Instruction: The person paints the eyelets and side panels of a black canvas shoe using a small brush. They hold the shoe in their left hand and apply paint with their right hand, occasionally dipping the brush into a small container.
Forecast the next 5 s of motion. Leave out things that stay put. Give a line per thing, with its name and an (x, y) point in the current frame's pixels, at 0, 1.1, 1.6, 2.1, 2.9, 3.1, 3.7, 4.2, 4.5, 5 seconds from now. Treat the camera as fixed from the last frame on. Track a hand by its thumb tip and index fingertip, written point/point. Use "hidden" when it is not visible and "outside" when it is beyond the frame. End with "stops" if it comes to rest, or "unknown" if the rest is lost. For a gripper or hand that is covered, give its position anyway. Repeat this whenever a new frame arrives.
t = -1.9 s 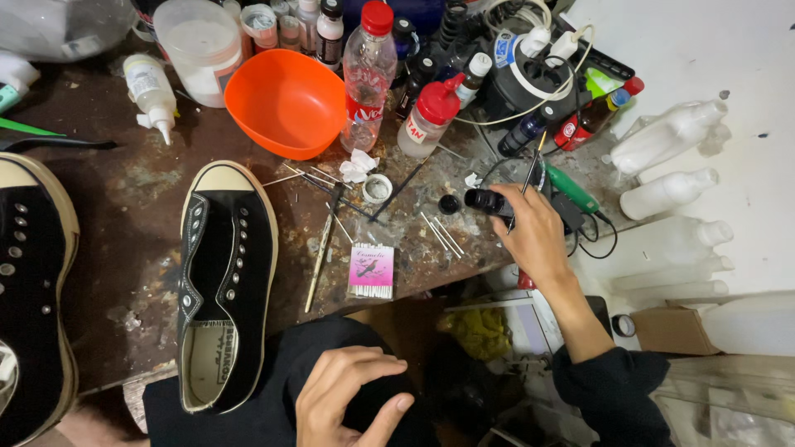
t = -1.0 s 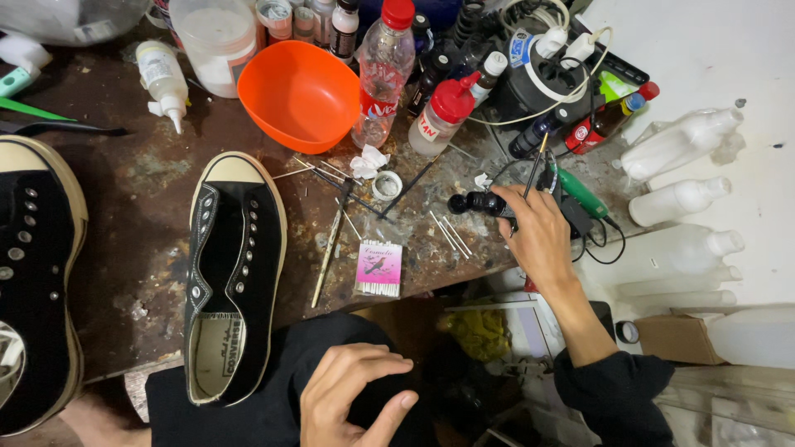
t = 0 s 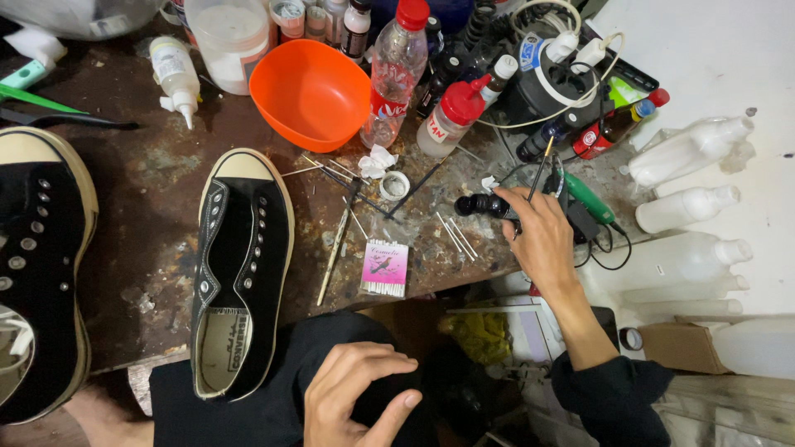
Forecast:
thin black paintbrush: (535, 183) (535, 184) (535, 184) (535, 184) (537, 183) (535, 184) (535, 184) (535, 181) (535, 183) (541, 201)

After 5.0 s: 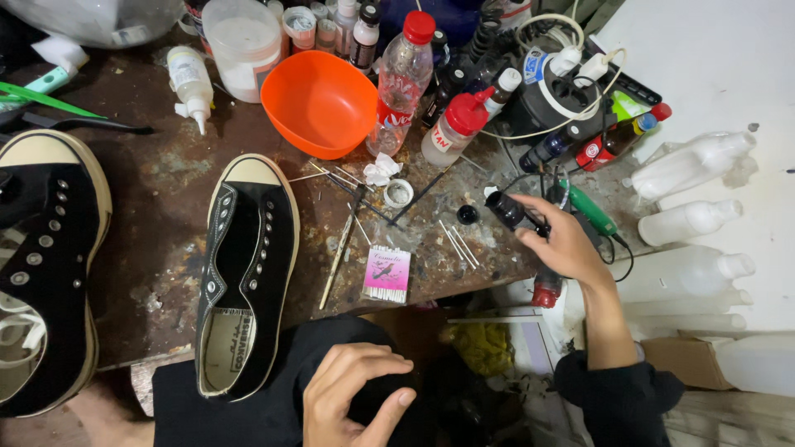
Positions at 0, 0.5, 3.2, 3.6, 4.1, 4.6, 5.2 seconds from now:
black canvas sneaker without laces: (247, 276) (247, 276) (247, 276) (247, 276) (247, 276) (225, 283) (227, 314)
thin black paintbrush: (544, 211) (572, 254) (588, 274) (565, 288) (516, 313) (486, 334) hidden
small black paint bottle: (514, 215) (531, 224) (234, 90) stops
small white squeeze bottle: (190, 82) (190, 82) (190, 42) stops
left hand: (416, 384)/(410, 369) (431, 375)/(418, 345) (184, 41)/(156, 26) (153, 179)/(144, 147) (252, 409)/(172, 384) (201, 412)/(135, 395) outside/(105, 441)
right hand: (518, 231)/(509, 196) (534, 253)/(537, 202) (572, 302)/(541, 277) (569, 298)/(546, 284) (532, 350)/(518, 325) (520, 367)/(480, 311) (409, 304)/(387, 218)

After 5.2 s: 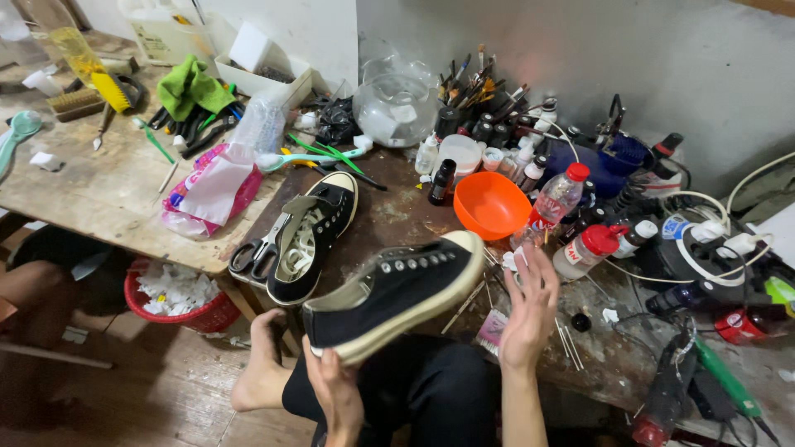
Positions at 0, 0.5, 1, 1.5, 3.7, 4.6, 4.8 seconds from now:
black canvas sneaker without laces: (395, 298) (465, 351) (475, 357) (456, 339) (421, 350) (420, 335) (420, 336)
thin black paintbrush: hidden hidden hidden hidden (639, 367) (478, 363) (474, 366)
left hand: (328, 349)/(323, 323) (379, 316)/(440, 320) (382, 315)/(455, 316) (414, 389)/(396, 343) (422, 411)/(369, 364) (422, 402)/(369, 357) (423, 400)/(370, 355)
right hand: (543, 289)/(537, 253) (560, 274)/(552, 238) (563, 284)/(558, 255) (554, 295)/(557, 264) (623, 348)/(617, 347) (469, 358)/(463, 356) (463, 361)/(459, 357)

